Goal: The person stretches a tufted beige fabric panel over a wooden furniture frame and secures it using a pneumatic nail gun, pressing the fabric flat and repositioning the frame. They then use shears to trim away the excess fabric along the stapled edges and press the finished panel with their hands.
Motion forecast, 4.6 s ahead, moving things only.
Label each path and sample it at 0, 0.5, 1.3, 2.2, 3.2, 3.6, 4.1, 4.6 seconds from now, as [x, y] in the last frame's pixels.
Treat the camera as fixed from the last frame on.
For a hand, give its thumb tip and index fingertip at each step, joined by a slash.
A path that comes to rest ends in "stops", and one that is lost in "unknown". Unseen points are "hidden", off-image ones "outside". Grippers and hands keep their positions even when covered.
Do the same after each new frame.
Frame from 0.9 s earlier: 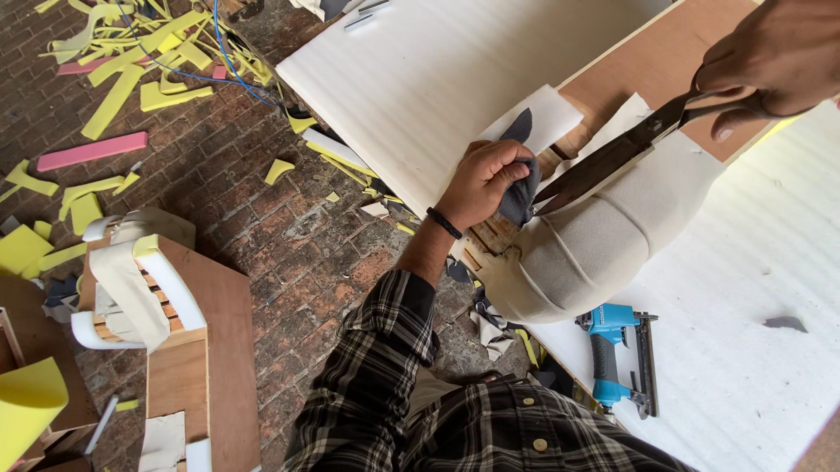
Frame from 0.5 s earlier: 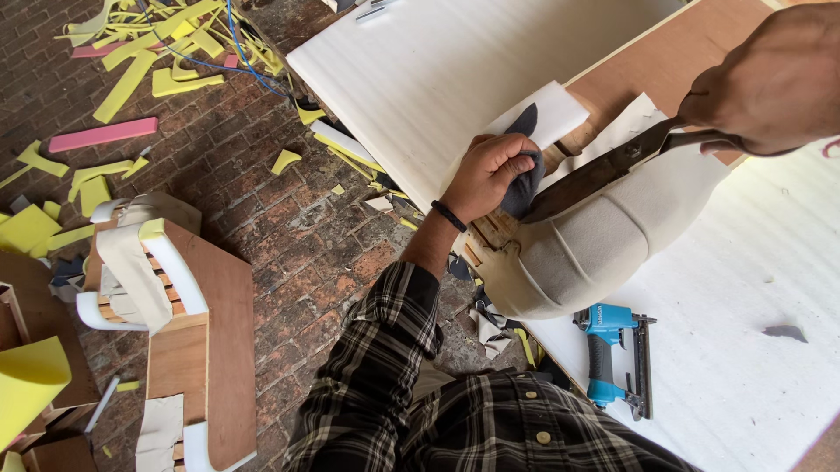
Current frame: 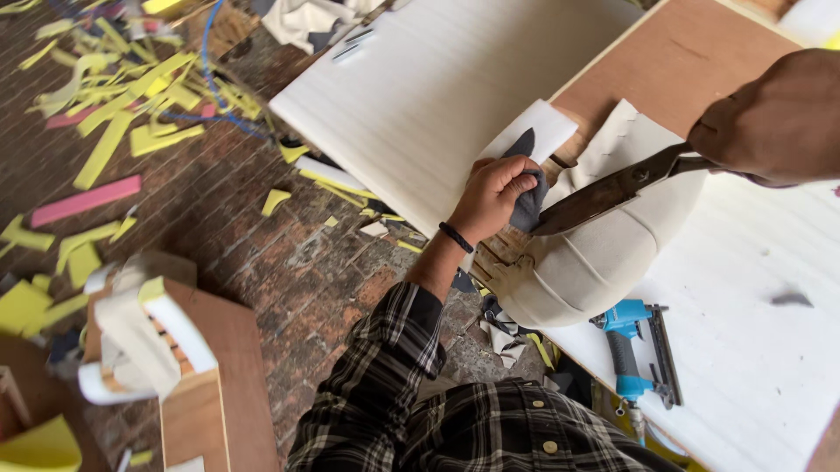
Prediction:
large metal shears: [643, 176] [770, 293] [500, 356] [499, 339] [500, 329] [505, 316] [522, 295] [521, 281]
beige and grey fabric strip: [528, 186] [565, 221] [518, 251] [515, 274] [517, 270] [525, 257] [524, 250] [523, 244]
left hand: [539, 177]/[536, 177] [579, 201]/[582, 197] [521, 258]/[520, 257] [522, 271]/[511, 269] [524, 266]/[513, 266] [522, 255]/[511, 259] [518, 249]/[505, 256] [512, 246]/[502, 252]
right hand: [723, 167]/[732, 138] [794, 351]/[830, 321] [463, 397]/[455, 419] [457, 374]/[449, 404] [459, 362]/[446, 391] [472, 353]/[451, 382] [505, 333]/[477, 356] [512, 322]/[471, 334]

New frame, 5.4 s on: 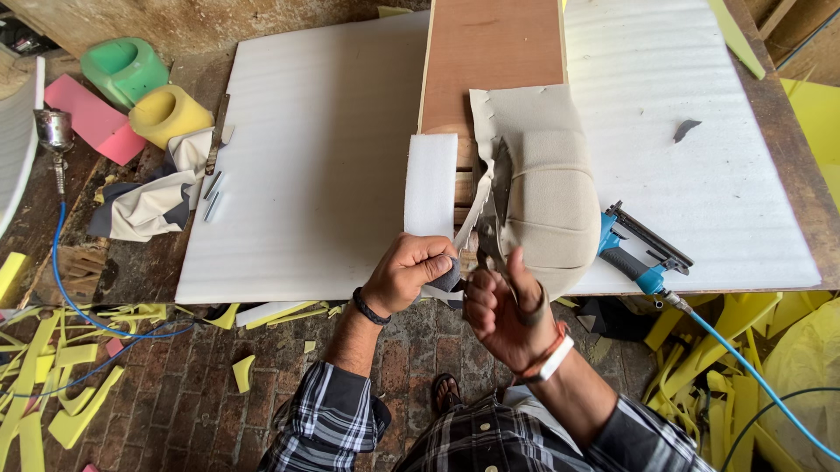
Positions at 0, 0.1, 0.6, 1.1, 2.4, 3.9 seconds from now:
large metal shears: [493, 223] [492, 212] [492, 207] [484, 178] [479, 129] [632, 159]
beige and grey fabric strip: [461, 240] [459, 243] [446, 243] [444, 231] [426, 217] hidden
left hand: [452, 258]/[446, 272] [451, 261]/[445, 277] [436, 262]/[432, 279] [434, 266]/[427, 283] [413, 271]/[400, 286] [500, 225]/[474, 173]
right hand: [523, 251]/[497, 288] [518, 241]/[497, 280] [518, 232]/[497, 271] [506, 191]/[501, 234] [495, 121]/[492, 162] [616, 169]/[618, 181]

